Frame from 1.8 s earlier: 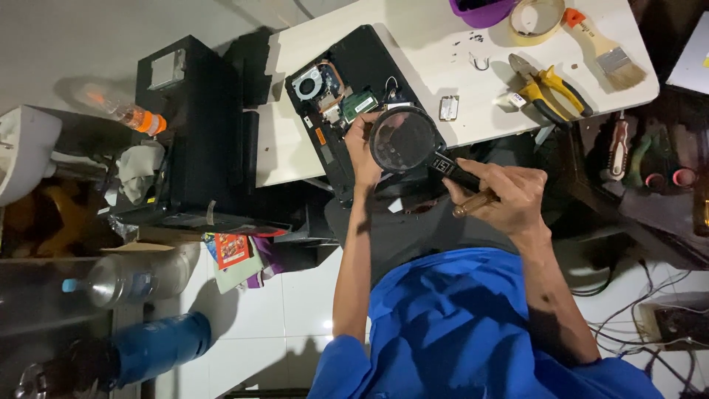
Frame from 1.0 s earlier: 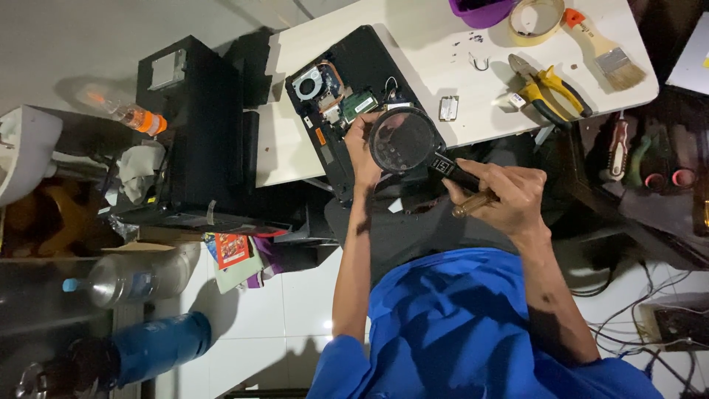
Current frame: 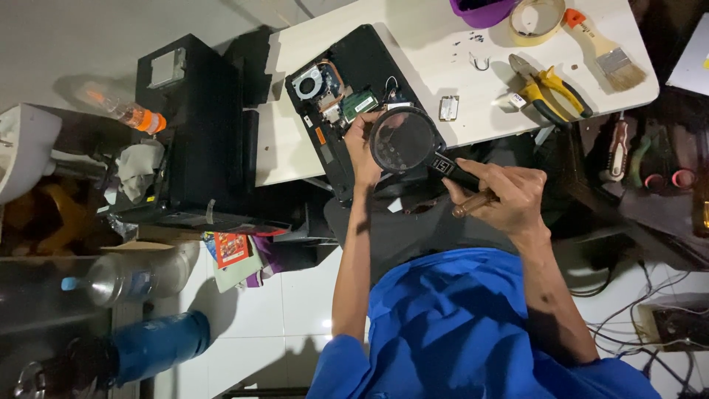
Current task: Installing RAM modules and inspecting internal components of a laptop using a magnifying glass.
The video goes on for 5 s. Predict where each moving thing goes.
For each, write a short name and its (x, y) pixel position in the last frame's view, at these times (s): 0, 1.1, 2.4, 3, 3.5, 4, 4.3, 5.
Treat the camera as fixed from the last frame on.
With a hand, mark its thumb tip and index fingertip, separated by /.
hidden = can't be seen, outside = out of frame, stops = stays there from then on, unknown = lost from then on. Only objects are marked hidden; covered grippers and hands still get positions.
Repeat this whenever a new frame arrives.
left hand: (389, 115)/(389, 116) (386, 116)/(387, 117) (399, 118)/(386, 109) (396, 116)/(385, 103) stops

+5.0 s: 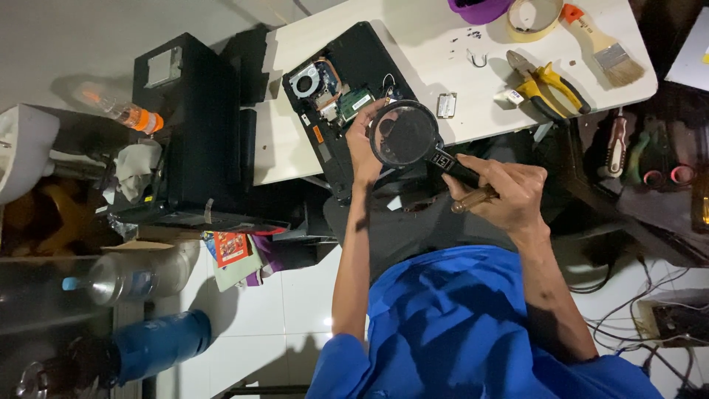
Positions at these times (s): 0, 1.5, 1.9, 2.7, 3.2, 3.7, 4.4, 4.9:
black magnifying glass: (404, 134) (403, 136) (403, 134) (401, 134) (399, 136) (397, 138) (383, 155) (384, 153)
brown-handled screwdriver: (472, 199) (470, 201) (470, 199) (468, 199) (467, 201) (467, 204) (456, 215) (457, 213)
left hand: (392, 113)/(385, 99) (367, 112)/(372, 93) (386, 117)/(376, 93) (387, 121)/(373, 91) (365, 115)/(380, 97) (370, 120)/(390, 96) (392, 123)/(390, 91) (389, 123)/(387, 90)
right hand: (453, 170)/(461, 155) (452, 170)/(459, 154) (453, 171)/(460, 157) (452, 168)/(459, 154) (451, 169)/(458, 157) (449, 172)/(455, 158) (434, 187)/(440, 170) (442, 183)/(445, 169)

